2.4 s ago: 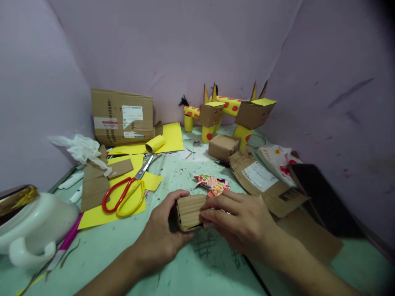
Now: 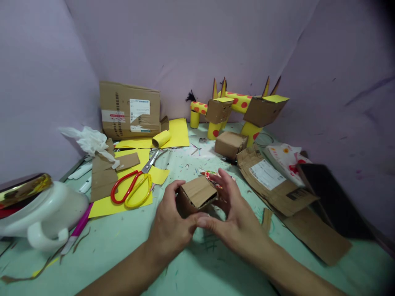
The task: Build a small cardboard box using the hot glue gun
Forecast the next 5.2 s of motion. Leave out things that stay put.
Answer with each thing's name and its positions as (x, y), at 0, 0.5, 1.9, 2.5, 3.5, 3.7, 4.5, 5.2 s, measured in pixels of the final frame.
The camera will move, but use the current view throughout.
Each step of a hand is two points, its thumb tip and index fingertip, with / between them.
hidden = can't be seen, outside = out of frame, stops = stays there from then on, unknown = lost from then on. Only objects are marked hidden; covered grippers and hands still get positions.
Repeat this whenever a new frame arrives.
small brown cardboard box: (197, 196) (203, 197) (204, 201) (198, 226) (204, 227) (204, 228) (202, 199) (186, 190)
floral-patterned hot glue gun: (210, 177) (210, 177) (210, 177) (210, 177) (210, 177) (210, 177) (210, 177) (221, 180)
left hand: (202, 211)/(182, 184) (199, 214)/(191, 180) (202, 225)/(190, 179) (194, 216)/(207, 220) (202, 222)/(202, 229) (203, 221)/(204, 230) (205, 219)/(189, 175) (185, 204)/(179, 167)
right hand: (193, 217)/(216, 168) (199, 219)/(212, 170) (197, 221)/(208, 173) (197, 257)/(189, 189) (197, 254)/(184, 216) (195, 252)/(183, 217) (200, 223)/(201, 175) (219, 192)/(237, 204)

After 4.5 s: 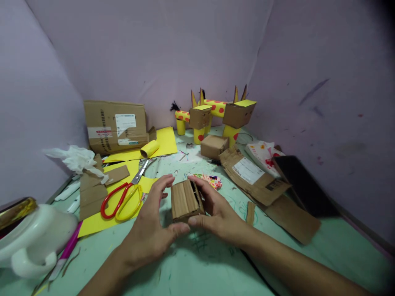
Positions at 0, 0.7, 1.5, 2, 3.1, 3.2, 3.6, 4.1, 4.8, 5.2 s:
small brown cardboard box: (186, 201) (175, 196) (160, 187) (160, 187) (161, 188) (161, 188) (161, 188) (161, 188) stops
floral-patterned hot glue gun: (209, 181) (206, 182) (202, 184) (203, 191) (204, 191) (205, 191) (205, 191) (205, 189) (205, 186) (206, 184)
left hand: (190, 220)/(174, 181) (174, 209)/(166, 174) (161, 202)/(155, 169) (164, 203)/(156, 171) (163, 202)/(156, 170) (164, 202)/(156, 170) (163, 203)/(156, 170) (162, 204)/(156, 170) stops
right hand: (185, 224)/(185, 179) (206, 194)/(223, 202) (205, 201)/(198, 194) (207, 208)/(205, 207) (207, 207)/(201, 203) (207, 207)/(203, 204) (207, 208)/(203, 206) (207, 205)/(205, 205) (206, 204)/(210, 207) (208, 201)/(212, 206)

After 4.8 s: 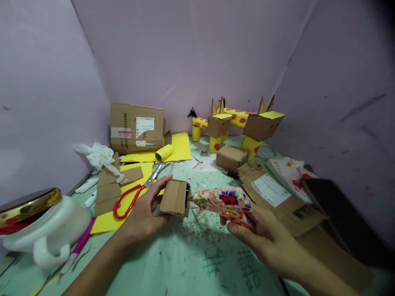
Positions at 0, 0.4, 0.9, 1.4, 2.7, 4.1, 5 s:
small brown cardboard box: (175, 198) (176, 199) (176, 199) (177, 200) (181, 214) (204, 218) (204, 223)
floral-patterned hot glue gun: (223, 201) (224, 200) (224, 197) (226, 195) (219, 190) (222, 196) (222, 196)
left hand: (175, 214)/(172, 178) (173, 215)/(172, 179) (175, 215)/(172, 179) (176, 215)/(174, 180) (175, 229)/(184, 189) (199, 235)/(190, 198) (199, 234)/(190, 201)
right hand: (224, 223)/(227, 227) (226, 220)/(229, 226) (226, 216)/(228, 223) (227, 215)/(228, 220) (216, 208)/(224, 211) (210, 240)/(205, 196) (208, 239)/(205, 200)

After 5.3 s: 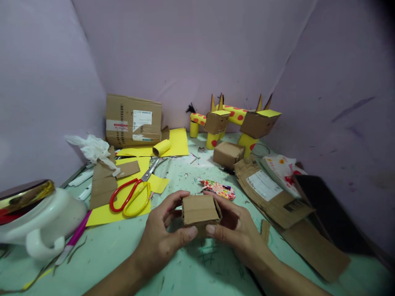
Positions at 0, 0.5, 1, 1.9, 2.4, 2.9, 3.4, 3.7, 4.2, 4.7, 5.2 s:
small brown cardboard box: (201, 214) (198, 220) (193, 227) (193, 227) (193, 227) (193, 226) (195, 226) (201, 224) (198, 220) (196, 217) (196, 207)
left hand: (197, 229)/(188, 196) (181, 205)/(185, 192) (201, 223)/(192, 212) (204, 222)/(193, 211) (204, 224)/(194, 211) (205, 223)/(195, 211) (203, 212)/(196, 209) (200, 205)/(196, 205) (196, 200)/(203, 199) (191, 198)/(196, 197) (194, 208)/(194, 191)
right hand: (206, 230)/(202, 194) (201, 237)/(198, 201) (196, 247)/(192, 204) (198, 246)/(196, 206) (197, 242)/(195, 205) (200, 241)/(197, 204) (203, 233)/(197, 201) (201, 222)/(209, 209) (197, 248)/(200, 199) (198, 238)/(201, 200) (212, 215)/(211, 201)

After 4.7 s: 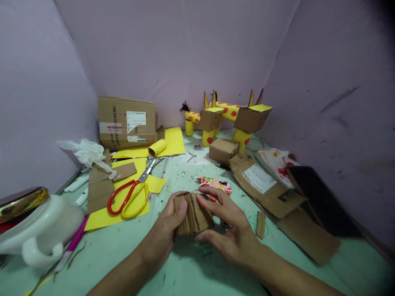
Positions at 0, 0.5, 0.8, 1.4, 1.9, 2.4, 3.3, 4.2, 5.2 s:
small brown cardboard box: (193, 214) (193, 204) (192, 204) (194, 205) (189, 204) (194, 208) (200, 214) (193, 229) (196, 227)
left hand: (187, 196)/(193, 195) (190, 205)/(191, 189) (193, 213)/(184, 185) (193, 212)/(187, 189) (181, 197)/(180, 186) (189, 207)/(186, 193) (181, 197)/(185, 185) (179, 197)/(193, 198) (190, 206)/(193, 202)
right hand: (196, 234)/(197, 197) (209, 210)/(207, 197) (208, 217)/(204, 195) (203, 214)/(213, 194) (205, 223)/(203, 197) (207, 212)/(210, 208) (207, 207)/(199, 197) (198, 223)/(192, 206) (197, 220)/(191, 203)

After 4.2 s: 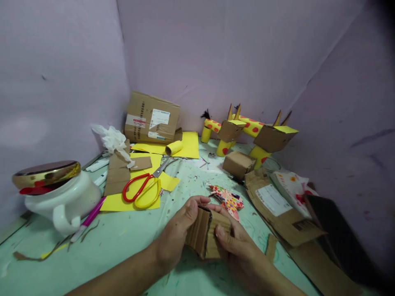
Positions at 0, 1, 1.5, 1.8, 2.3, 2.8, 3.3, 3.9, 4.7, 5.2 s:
small brown cardboard box: (207, 233) (209, 232) (212, 230) (212, 228) (212, 228) (213, 228) (212, 228) (213, 229) (213, 229) (215, 225)
left hand: (197, 198)/(208, 202) (209, 209)/(208, 207) (209, 206)/(207, 206) (210, 222)/(210, 201) (214, 229)/(212, 199) (215, 229)/(211, 199) (214, 228)/(211, 199) (215, 229)/(212, 200) (215, 229)/(212, 200) (215, 224)/(206, 195)
right hand: (215, 228)/(206, 210) (214, 224)/(204, 207) (214, 223)/(206, 207) (219, 222)/(207, 204) (220, 223)/(207, 203) (221, 220)/(207, 205) (220, 222)/(207, 206) (219, 221)/(207, 204) (219, 222)/(207, 204) (222, 218)/(210, 204)

